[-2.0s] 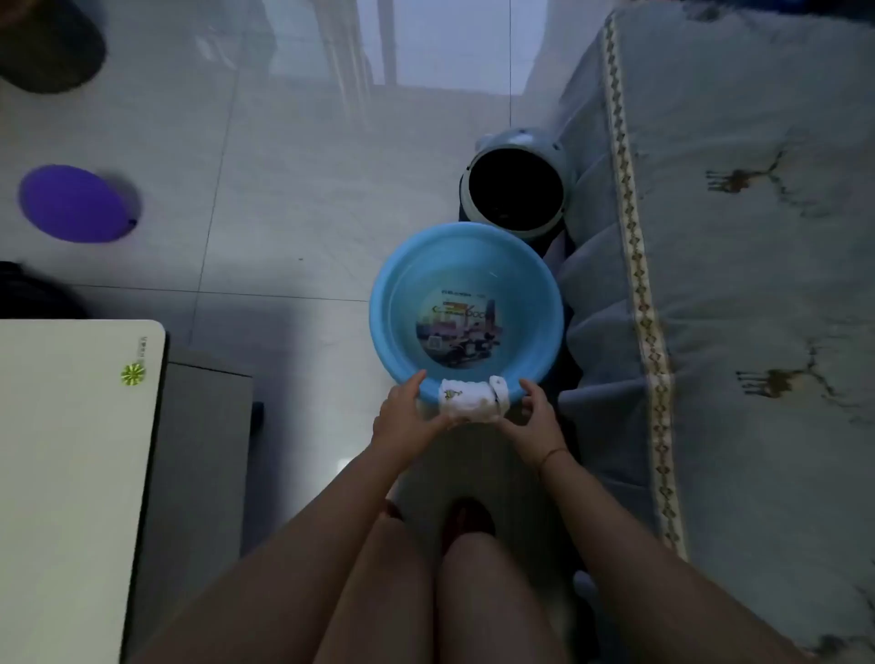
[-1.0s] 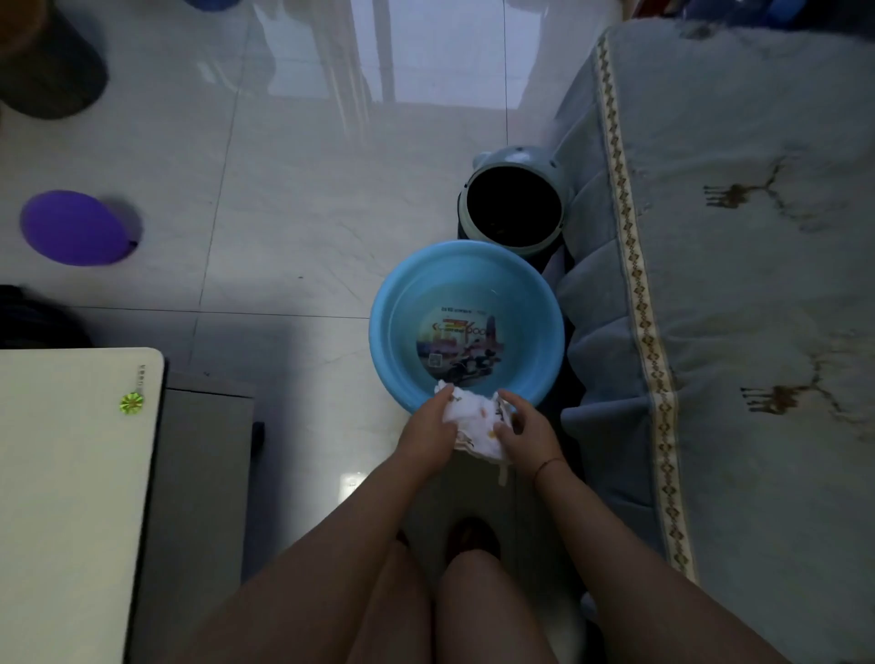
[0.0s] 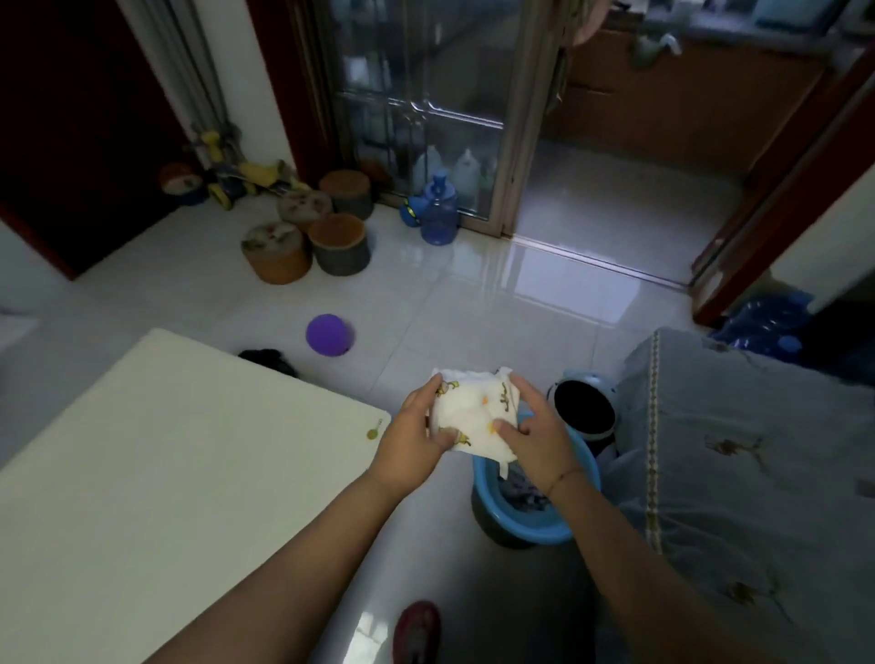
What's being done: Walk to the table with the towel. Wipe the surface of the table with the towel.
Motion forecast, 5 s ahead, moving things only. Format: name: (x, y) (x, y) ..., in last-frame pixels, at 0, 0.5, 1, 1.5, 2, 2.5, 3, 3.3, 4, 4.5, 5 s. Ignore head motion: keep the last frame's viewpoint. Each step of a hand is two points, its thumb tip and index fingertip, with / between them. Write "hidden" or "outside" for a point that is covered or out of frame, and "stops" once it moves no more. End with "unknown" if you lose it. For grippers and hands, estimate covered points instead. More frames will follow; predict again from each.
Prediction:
white patterned towel: (473, 413) (233, 626) outside outside outside outside outside outside outside outside outside
left hand: (455, 431)/(438, 374) outside/(128, 605) outside unknown
right hand: (498, 423)/(508, 374) (290, 602)/(257, 536) outside outside outside outside outside outside outside outside outside

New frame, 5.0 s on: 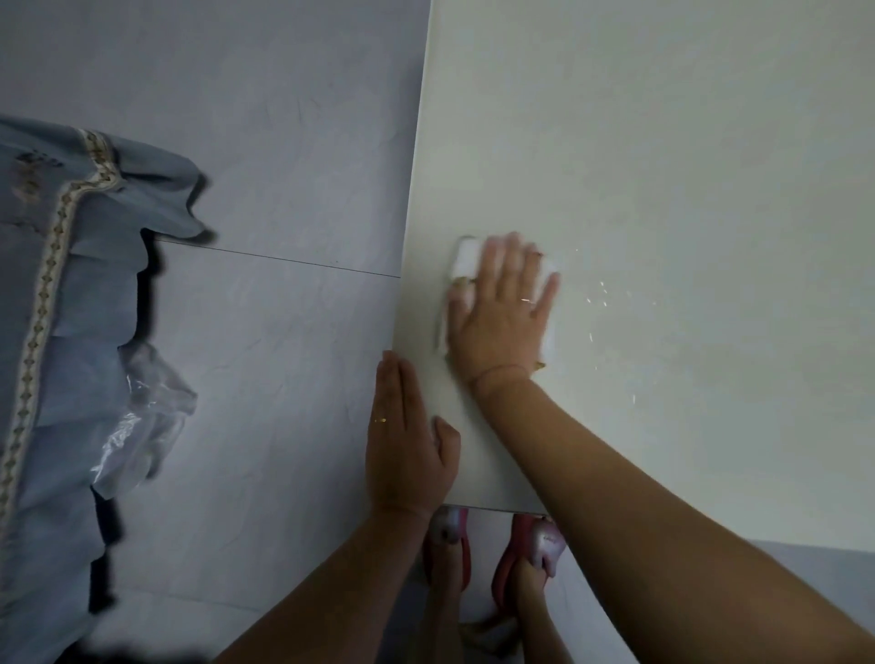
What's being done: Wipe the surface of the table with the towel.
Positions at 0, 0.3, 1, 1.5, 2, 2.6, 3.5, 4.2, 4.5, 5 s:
white patterned towel: (499, 301) (525, 270) (559, 258) (552, 255) (562, 152) (507, 140) (557, 100) (528, 51) (500, 14) outside
left hand: (436, 414)/(399, 359) (438, 414)/(401, 360) (449, 385)/(418, 333) (463, 266)/(430, 218) (454, 270)/(423, 218) (457, 272)/(425, 220) (456, 269)/(427, 230) (492, 132)/(456, 86) stops
right hand: (462, 286)/(496, 238) (484, 265)/(504, 211) (519, 247)/(559, 200) (514, 233)/(560, 193) (529, 135)/(568, 92) (471, 129)/(495, 76) (510, 85)/(547, 43) (494, 56)/(486, 6) (465, 9)/outside outside

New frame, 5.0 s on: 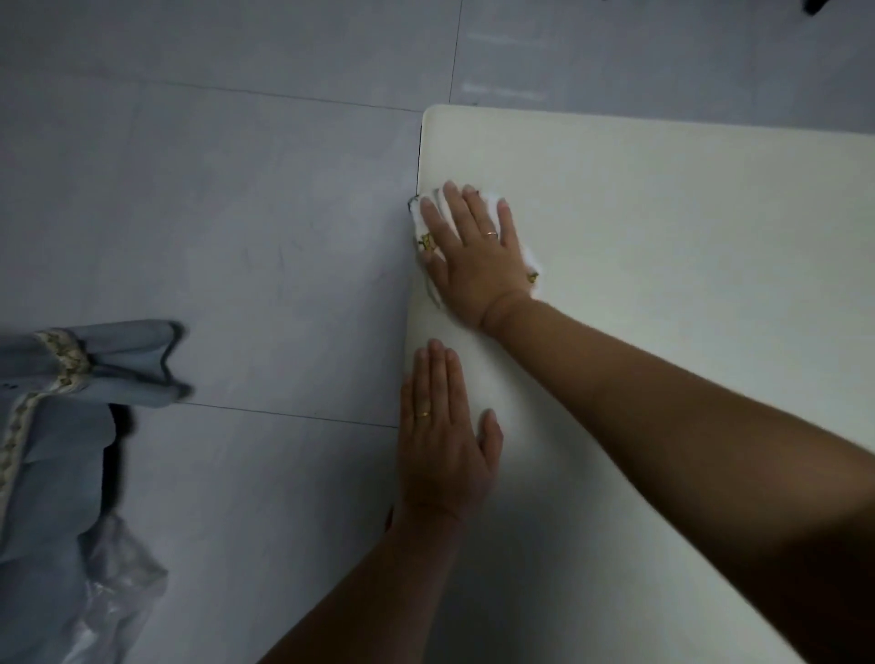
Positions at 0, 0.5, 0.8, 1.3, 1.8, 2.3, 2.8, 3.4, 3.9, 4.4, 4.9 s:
white patterned towel: (472, 246) (479, 176) (566, 150) (617, 170) (602, 237) (591, 348) (627, 402) (692, 450) (690, 517) (710, 560) (681, 662)
left hand: (482, 409)/(442, 353) (483, 407)/(446, 354) (483, 408)/(445, 356) (486, 412)/(446, 354) (483, 415)/(444, 355) (482, 413)/(443, 355) (482, 412)/(443, 355) (529, 575)/(492, 508) (517, 575)/(488, 507) (520, 577)/(495, 511) outside/(533, 661)
right hand: (433, 251)/(435, 202) (438, 180)/(437, 133) (529, 137)/(559, 100) (581, 158)/(615, 120) (563, 231)/(599, 188) (542, 347)/(565, 294) (585, 409)/(597, 348) (642, 447)/(665, 391) (653, 509)/(683, 453) (666, 540)/(711, 498) (637, 650)/(678, 598)

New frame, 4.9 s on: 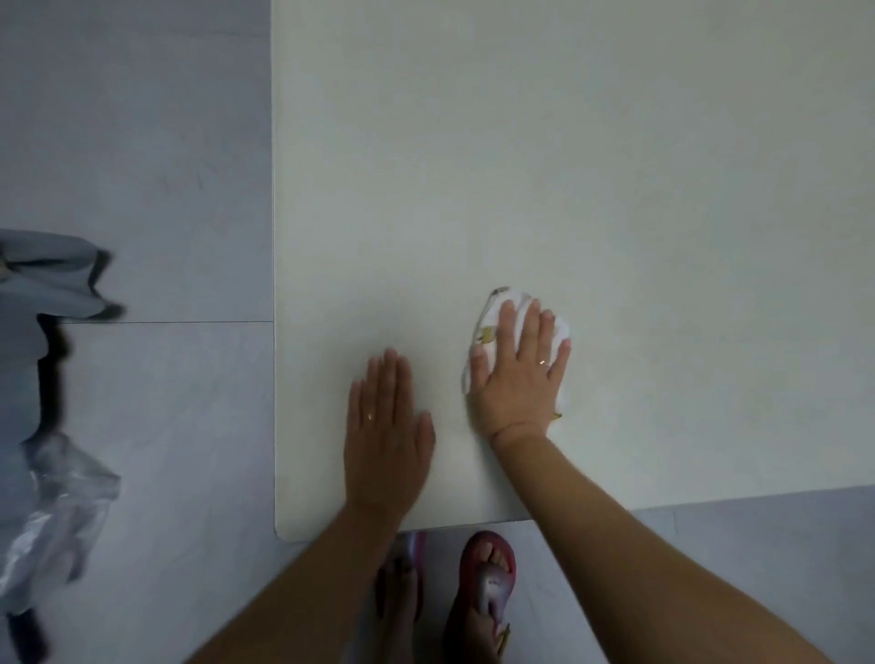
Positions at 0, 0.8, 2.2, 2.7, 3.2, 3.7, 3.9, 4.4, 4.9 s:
white patterned towel: (517, 350) (600, 441) (633, 363) (630, 302) (612, 273) (604, 238) (604, 240) (567, 225) (562, 200)
left hand: (419, 408)/(398, 360) (423, 435)/(399, 379) (503, 393)/(477, 341) (500, 398)/(476, 346) (503, 398)/(476, 347) (508, 384)/(478, 334) (534, 293)/(502, 256) (538, 275)/(500, 236) (534, 278)/(499, 238)
right hand: (483, 348)/(512, 305) (561, 444)/(574, 393) (597, 367)/(607, 320) (592, 304)/(611, 262) (576, 285)/(581, 238) (567, 241)/(586, 197) (567, 243)/(585, 197) (534, 237)/(530, 191) (536, 217)/(524, 173)

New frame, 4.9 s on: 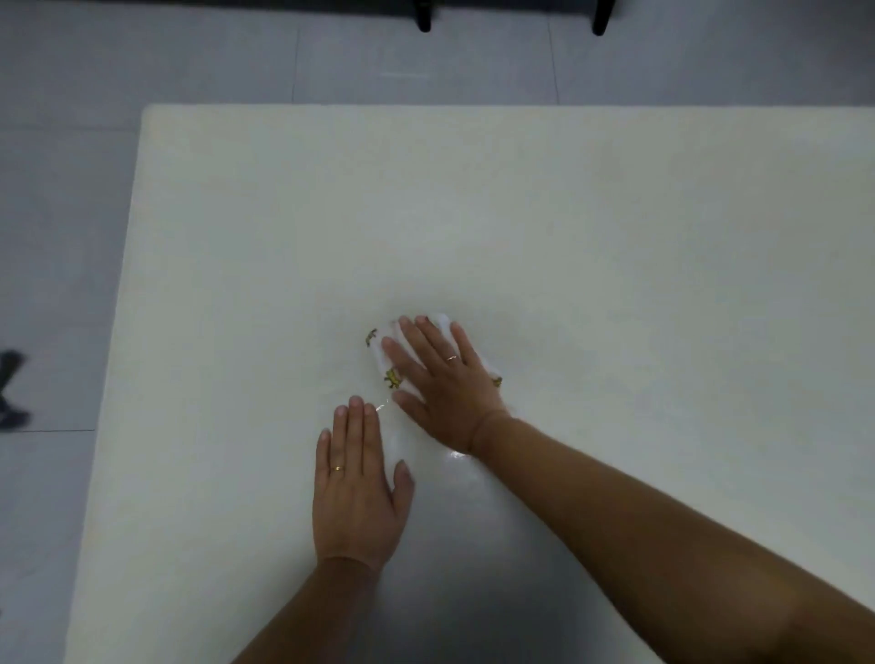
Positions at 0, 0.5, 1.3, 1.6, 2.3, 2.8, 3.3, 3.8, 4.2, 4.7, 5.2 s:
white patterned towel: (432, 367) (429, 331) (431, 260) (458, 215) (401, 181) (393, 146) (517, 130) (551, 162) (532, 210) (514, 263) (546, 292)
left hand: (396, 459)/(364, 408) (396, 462)/(366, 408) (397, 332)/(371, 296) (390, 302)/(361, 263) (392, 306)/(362, 263) (393, 307)/(364, 265) (393, 309)/(363, 265) (406, 308)/(369, 271) (482, 352)/(446, 313) stops
right hand: (401, 388)/(391, 337) (399, 354)/(386, 303) (392, 270)/(407, 225) (426, 226)/(430, 183) (366, 184)/(384, 146) (356, 148)/(374, 110) (484, 129)/(505, 97) (525, 164)/(536, 130) (510, 219)/(502, 181) (494, 274)/(484, 237) (520, 303)/(514, 259)

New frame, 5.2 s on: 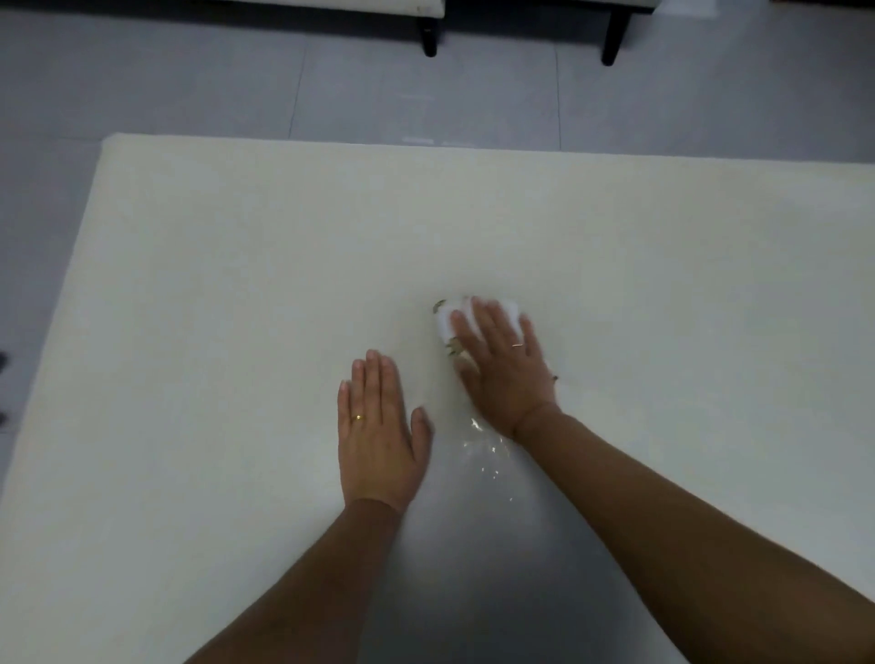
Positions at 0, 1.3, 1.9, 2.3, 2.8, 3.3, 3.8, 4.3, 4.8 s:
white patterned towel: (492, 348) (461, 490) (423, 552) (488, 568) (518, 629) outside outside outside (663, 635)
left hand: (415, 404)/(383, 361) (388, 522)/(365, 464) (375, 618)/(353, 552) outside/(343, 604) outside/(347, 618) outside outside outside outside
right hand: (464, 358)/(462, 311) (421, 495)/(443, 440) (380, 570)/(382, 507) (442, 566)/(473, 512) (476, 619)/(504, 563) outside/(515, 641) outside outside (616, 630)/(643, 574)

